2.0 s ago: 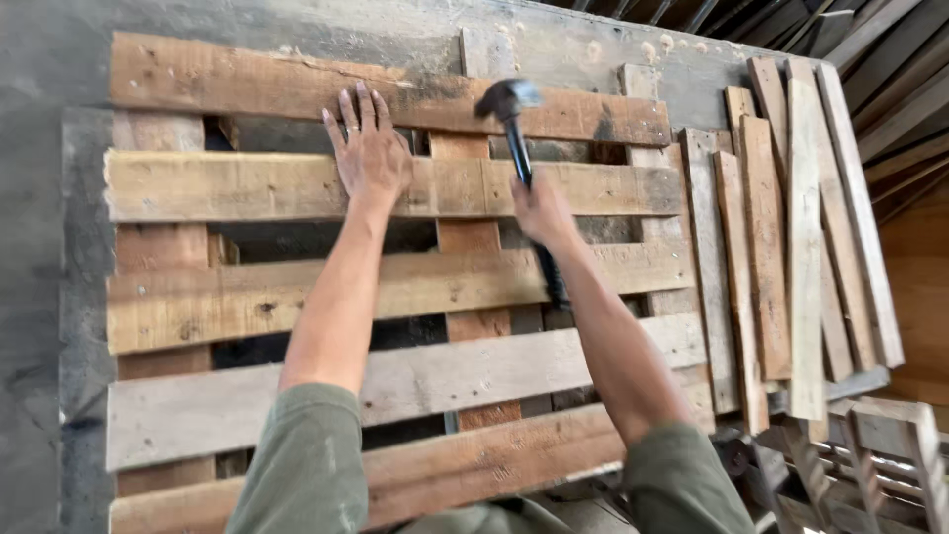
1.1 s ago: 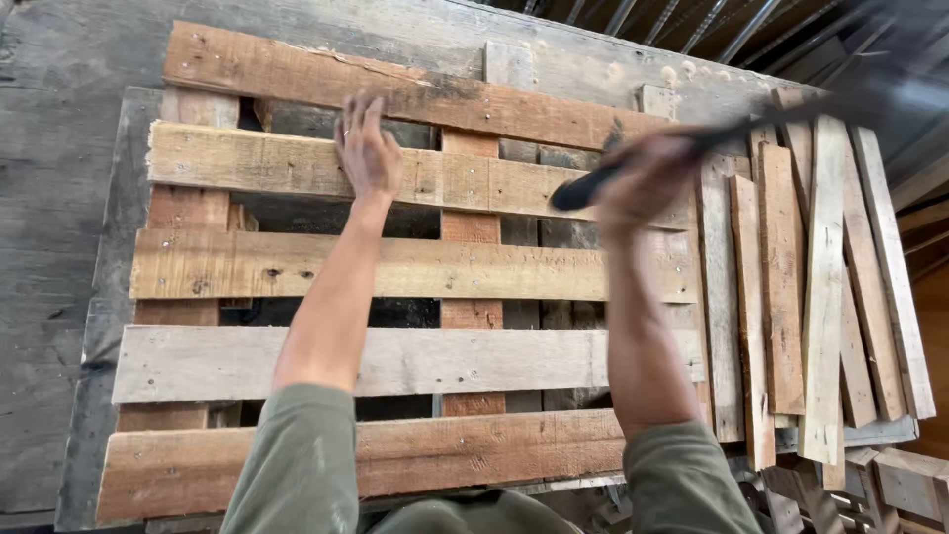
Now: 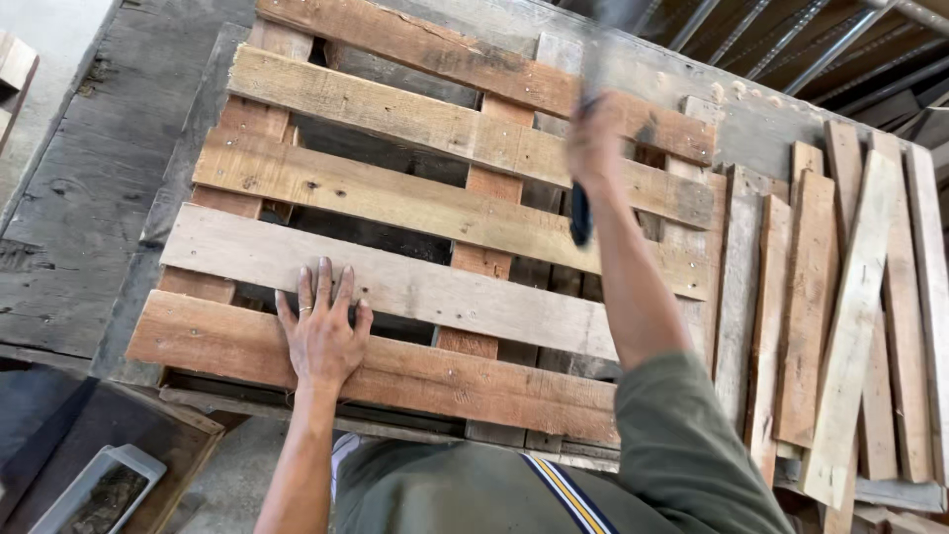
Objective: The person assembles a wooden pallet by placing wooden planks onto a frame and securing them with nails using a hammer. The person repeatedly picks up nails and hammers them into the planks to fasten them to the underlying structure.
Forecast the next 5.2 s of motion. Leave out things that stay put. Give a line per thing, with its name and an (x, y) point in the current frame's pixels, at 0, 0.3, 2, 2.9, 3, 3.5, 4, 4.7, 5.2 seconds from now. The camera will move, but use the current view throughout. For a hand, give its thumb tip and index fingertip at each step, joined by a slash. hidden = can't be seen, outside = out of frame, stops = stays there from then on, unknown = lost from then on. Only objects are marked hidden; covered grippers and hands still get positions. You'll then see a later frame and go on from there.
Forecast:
claw hammer with black handle: (590, 96) (525, 136) (541, 271) (632, 93) (629, 45) (593, 46) outside (590, 66) (577, 77)
small metal nail: hidden hidden (77, 330) outside outside outside outside hidden hidden
left hand: (362, 304)/(345, 267) (342, 302)/(329, 286) (107, 349)/(99, 347) (538, 18)/(539, 17) (535, 19)/(534, 18) (527, 32)/(526, 25) (454, 68)/(431, 29) (446, 68)/(425, 31) (438, 74)/(421, 39)
right hand: (591, 107)/(595, 103) (521, 132)/(529, 135) (520, 284)/(538, 268) (627, 106)/(621, 106) (618, 68)/(617, 65) (588, 50)/(586, 60) (711, 26)/(712, 6) (574, 48)/(580, 67) (579, 65)/(581, 78)

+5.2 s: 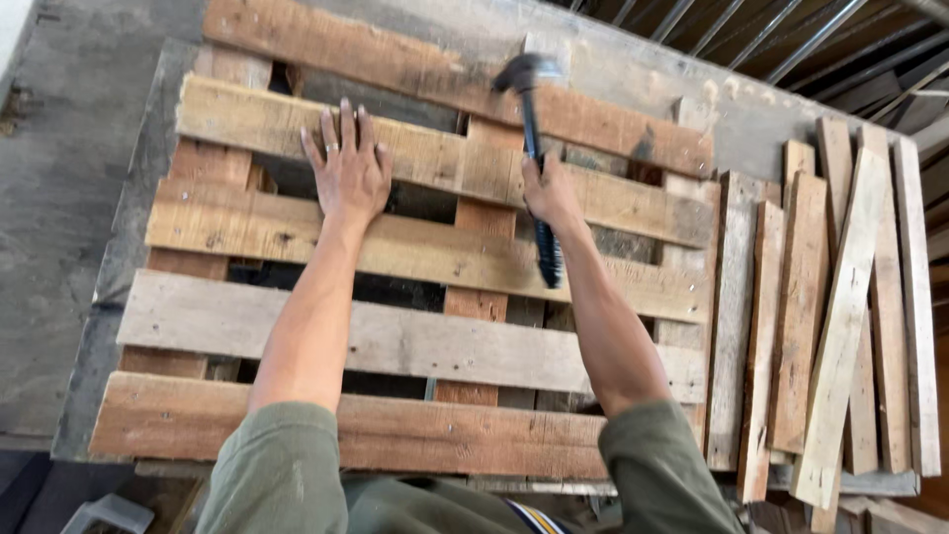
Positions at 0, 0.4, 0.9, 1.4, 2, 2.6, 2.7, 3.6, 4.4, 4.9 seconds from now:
claw hammer with black handle: (534, 160) (720, 138) (614, 101) (551, 279) (455, 522) (504, 529) outside (748, 479) outside outside
wooden pallet: (437, 255) (437, 255) (437, 255) (437, 255) (437, 255) (437, 255) (437, 255) (437, 255) (425, 262) (427, 304)
left hand: (376, 157)/(355, 117) (375, 152)/(359, 118) (364, 154)/(354, 124) (405, 311)/(389, 261) (347, 446)/(343, 408) (377, 445)/(374, 418) (378, 446)/(375, 419) (272, 519)/(295, 474) (297, 435)/(320, 450) (237, 493)/outside
right hand: (535, 151)/(539, 158) (629, 145)/(626, 123) (564, 123)/(561, 129) (545, 245)/(550, 255) (474, 501)/(480, 501) (477, 502)/(485, 499) (480, 507)/(486, 502) (737, 444)/(754, 439) (564, 477)/(586, 450) outside

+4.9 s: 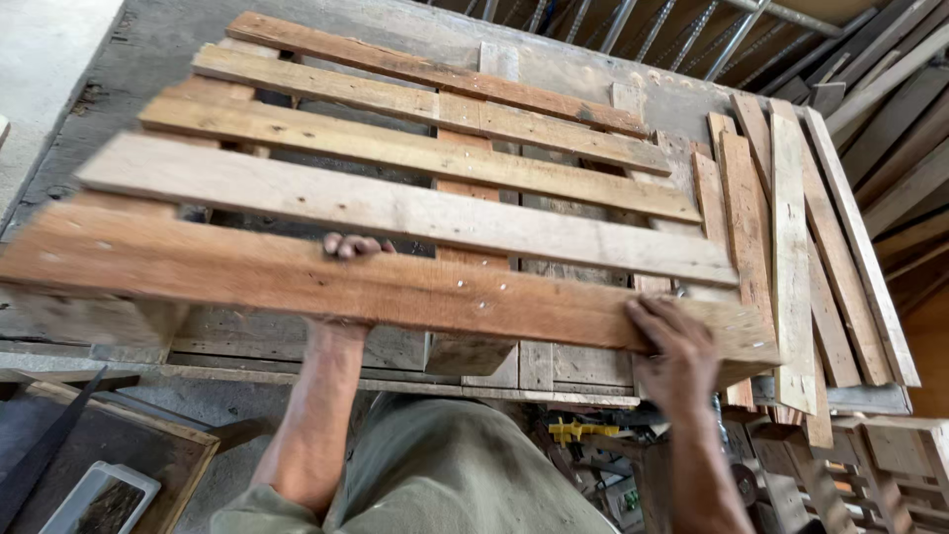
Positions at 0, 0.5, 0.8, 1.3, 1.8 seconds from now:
wooden pallet: (430, 163) (457, 85) (458, 105) (471, 96) (507, 77)
left hand: (292, 234)/(325, 240) outside/(303, 44) (352, 155)/(367, 159) (355, 132)/(384, 128) (388, 139)/(407, 145)
right hand: (643, 336)/(638, 304) (785, 86)/(780, 56) (777, 65)/(792, 47) (619, 174)/(631, 160) (604, 135)/(621, 126)

